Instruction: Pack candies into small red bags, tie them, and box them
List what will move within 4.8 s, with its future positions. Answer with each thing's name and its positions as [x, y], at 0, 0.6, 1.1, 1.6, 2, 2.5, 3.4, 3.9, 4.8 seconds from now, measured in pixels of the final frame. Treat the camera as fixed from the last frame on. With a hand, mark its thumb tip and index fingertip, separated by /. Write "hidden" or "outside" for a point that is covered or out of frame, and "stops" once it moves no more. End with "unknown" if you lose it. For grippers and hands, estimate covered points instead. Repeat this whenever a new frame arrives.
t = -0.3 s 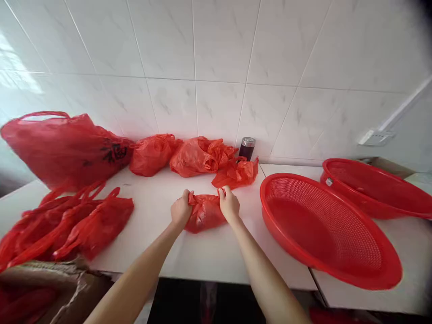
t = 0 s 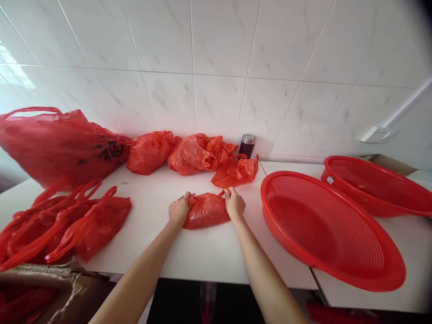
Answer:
small red bag of candies: [206, 211] [205, 211] [210, 210] [207, 205] [201, 206] [208, 210] [114, 230] [101, 228] [27, 310]
left hand: [194, 196]/[191, 199] [192, 194]/[192, 201] [200, 197]/[200, 199] [186, 196]/[187, 196] [172, 195]/[174, 205] [206, 202]/[208, 200] [129, 212]/[128, 202] [98, 213]/[101, 216] unknown
right hand: [227, 190]/[228, 193] [226, 190]/[226, 193] [225, 193]/[225, 194] [234, 192]/[233, 190] [239, 190]/[234, 190] [234, 187]/[232, 191] [222, 192]/[225, 194] [221, 194]/[224, 195] unknown

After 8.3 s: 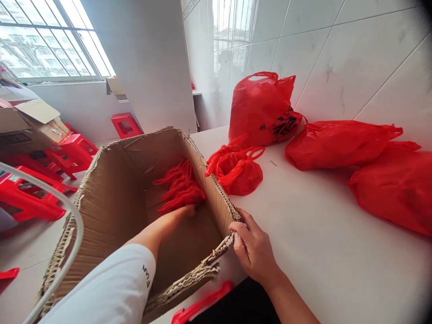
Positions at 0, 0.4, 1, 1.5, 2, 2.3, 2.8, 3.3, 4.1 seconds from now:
small tied red bag: [242, 176] [242, 176] [247, 161] [174, 222] [188, 215] [195, 211] [204, 218] stops
small tied red bag: [224, 163] [224, 163] [224, 163] [224, 163] [224, 163] [224, 163] [224, 163] [231, 165] [178, 244]

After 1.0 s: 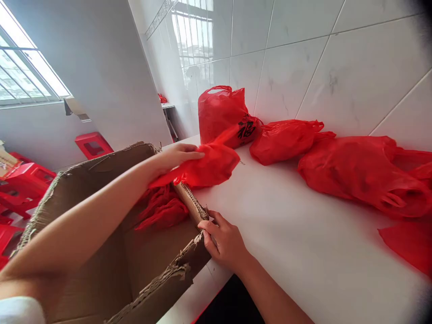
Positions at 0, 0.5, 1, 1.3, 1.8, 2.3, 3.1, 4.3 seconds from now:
small tied red bag: [165, 215] [165, 215] [165, 215] [165, 215] [165, 215] [165, 215] [165, 215] [172, 223]
small tied red bag: [211, 166] [149, 239] [164, 228] [172, 223] stops
small tied red bag: [200, 170] [200, 170] [200, 170] [200, 170] [200, 170] [203, 172] [152, 259] [167, 248]
left hand: [204, 155]/[203, 160] [160, 225]/[161, 229] unknown

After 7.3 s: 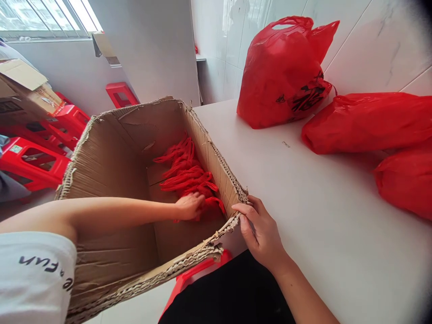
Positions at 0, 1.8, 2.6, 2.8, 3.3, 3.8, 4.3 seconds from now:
small tied red bag: [208, 206] [200, 182] hidden hidden hidden hidden hidden
left hand: [202, 217]/[204, 213] [201, 161]/[198, 157] outside/[397, 214] outside unknown
right hand: [244, 218]/[233, 207] [245, 216]/[233, 205] outside outside unknown

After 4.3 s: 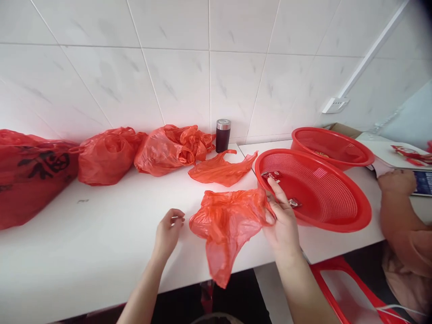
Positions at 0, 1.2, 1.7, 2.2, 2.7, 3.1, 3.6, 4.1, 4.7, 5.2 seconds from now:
thin red plastic bag: [228, 225] [218, 227] [204, 245] [204, 249] [207, 235] [214, 236] [225, 240] [226, 241] [233, 239] [230, 245]
pair of red wrapped candies: [272, 176] [272, 176] [272, 176] [272, 176] [272, 176] [272, 176] [271, 170] [270, 164] [221, 223] [221, 223]
left hand: [182, 218]/[184, 217] [169, 231]/[168, 222] [172, 234]/[165, 229] [195, 237]/[203, 233] [166, 230]/[184, 220] [176, 232]/[196, 222] [186, 249]/[188, 229] [192, 257]/[192, 237] [193, 243]/[193, 218] [197, 245]/[191, 225]
right hand: [267, 199]/[271, 182] [286, 207]/[294, 187] [228, 248]/[219, 223] [222, 231]/[218, 229] [229, 235]/[220, 231] [228, 259]/[211, 217] unknown

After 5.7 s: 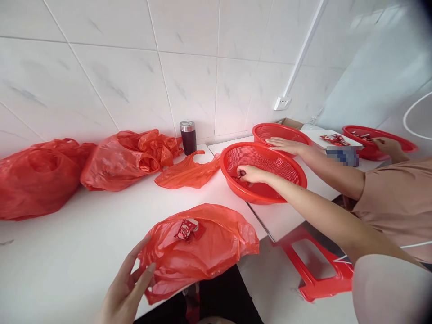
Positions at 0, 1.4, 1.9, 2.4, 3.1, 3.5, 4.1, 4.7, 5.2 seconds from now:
thin red plastic bag: [197, 248] [183, 248] [183, 248] [177, 249] [152, 238] [136, 218] [101, 249] [132, 241] [144, 217]
dark red wrapped candy: [241, 175] [202, 243] [202, 243] [202, 243] hidden hidden hidden hidden hidden
left hand: [156, 258]/[149, 236] [117, 268]/[108, 246] [121, 269]/[105, 250] [125, 291]/[129, 289] [52, 200]/[67, 211] [92, 192]/[118, 154] [104, 180]/[114, 205] [106, 197]/[127, 186] [90, 226]/[102, 237]

